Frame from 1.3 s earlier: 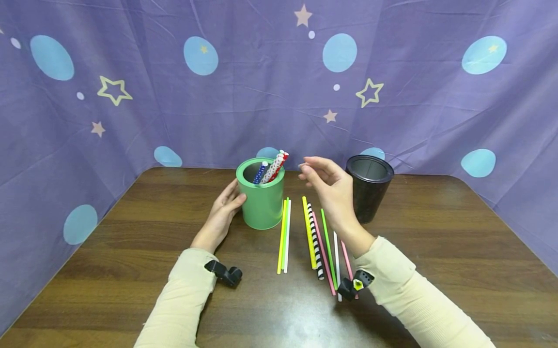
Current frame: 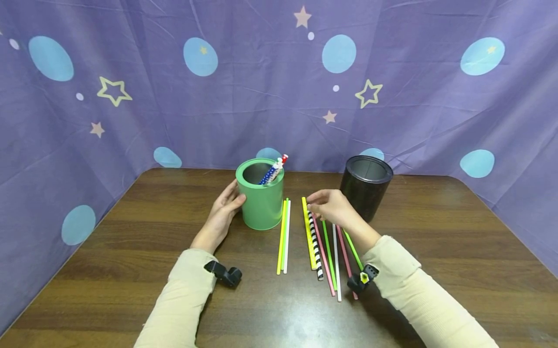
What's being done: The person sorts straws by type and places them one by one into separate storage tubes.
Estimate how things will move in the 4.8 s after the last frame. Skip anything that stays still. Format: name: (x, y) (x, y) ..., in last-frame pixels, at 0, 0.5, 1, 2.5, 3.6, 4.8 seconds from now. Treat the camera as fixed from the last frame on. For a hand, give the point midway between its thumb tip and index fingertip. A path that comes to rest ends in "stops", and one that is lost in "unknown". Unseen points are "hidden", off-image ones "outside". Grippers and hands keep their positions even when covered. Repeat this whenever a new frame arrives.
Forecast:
black and white striped straw: (315, 242) (314, 241) (312, 243) (305, 209) (310, 177) (301, 167)
right hand: (302, 205) (305, 218) (297, 224) (303, 188) (317, 165) (310, 164)

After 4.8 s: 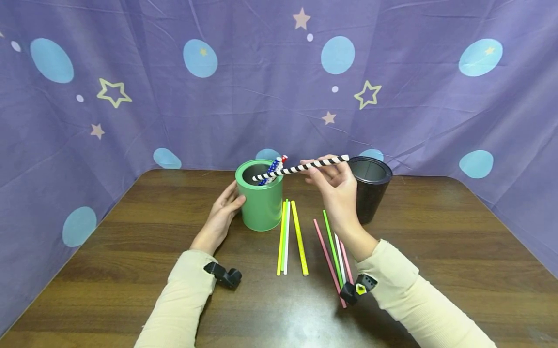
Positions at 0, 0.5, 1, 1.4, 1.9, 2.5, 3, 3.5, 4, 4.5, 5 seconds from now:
black and white striped straw: (301, 168) (288, 173) (262, 176) stops
thick yellow straw: (299, 238) (299, 238) (299, 238) (299, 238) (299, 238) (299, 238) (304, 240) (304, 238) (298, 235) (297, 222) (296, 209)
right hand: (309, 165) (299, 167) (292, 170) (290, 176) (289, 194) (292, 208) (290, 220) (291, 216) (290, 211) (293, 197) (296, 187)

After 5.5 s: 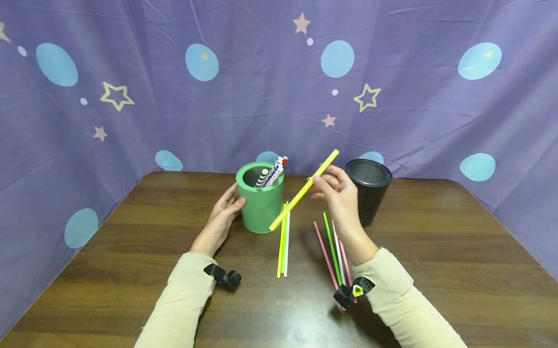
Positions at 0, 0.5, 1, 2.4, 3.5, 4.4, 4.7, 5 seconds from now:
thick yellow straw: (304, 189) (309, 174) (302, 175) (259, 179) stops
right hand: (310, 173) (321, 166) (311, 169) (313, 165) (387, 143) (379, 172) (375, 177) (370, 177)

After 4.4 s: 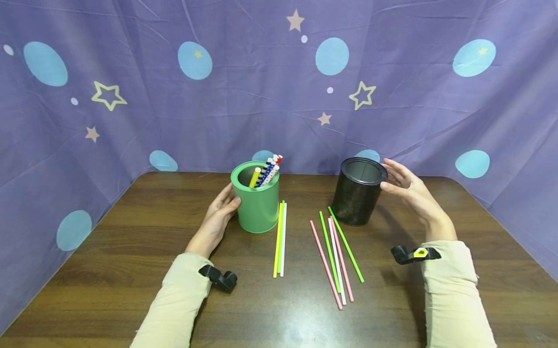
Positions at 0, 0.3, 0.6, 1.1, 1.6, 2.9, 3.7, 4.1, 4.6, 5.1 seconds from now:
thin pink straw: (326, 265) (326, 265) (326, 265) (326, 265) (326, 265) (326, 265) (296, 260) (303, 260) (319, 228) (330, 177)
left hand: (231, 191) (230, 191) (230, 191) (228, 188) (209, 183) (318, 222) (305, 221) (310, 219) (318, 189) (316, 147)
right hand: (375, 170) (371, 175) (366, 175) (364, 177) (364, 175) (365, 180) stops

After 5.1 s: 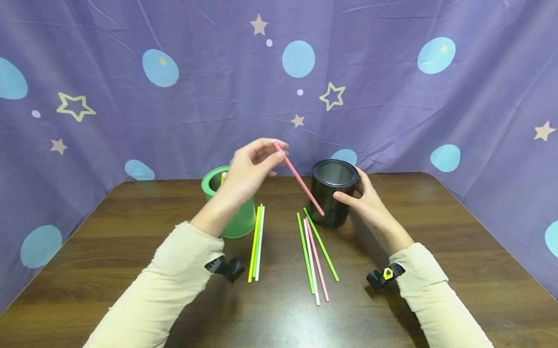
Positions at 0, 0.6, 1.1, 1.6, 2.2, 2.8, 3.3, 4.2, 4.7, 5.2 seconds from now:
thin pink straw: (299, 179) (306, 148) (321, 170) (330, 179) stops
thin green straw: (305, 252) (305, 252) (305, 252) (305, 252) (305, 252) (305, 252) (307, 252) (287, 248) (287, 248) (298, 221)
left hand: (279, 151) (280, 133) (301, 149) (308, 154) (301, 179) (302, 220) (296, 219) (291, 217) (290, 216) (297, 187)

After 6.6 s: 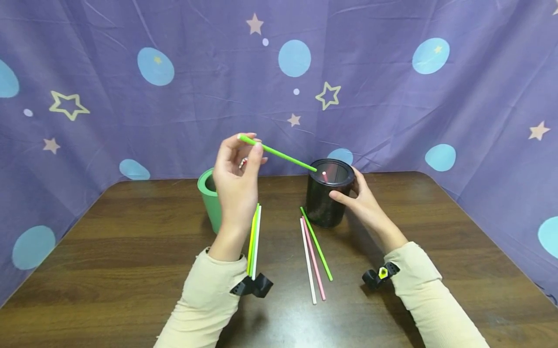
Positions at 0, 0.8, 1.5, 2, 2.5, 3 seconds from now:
thin green straw: (278, 154) (318, 178) (327, 178) stops
left hand: (252, 142) (292, 165) (294, 167) (303, 194) (299, 221) (300, 232)

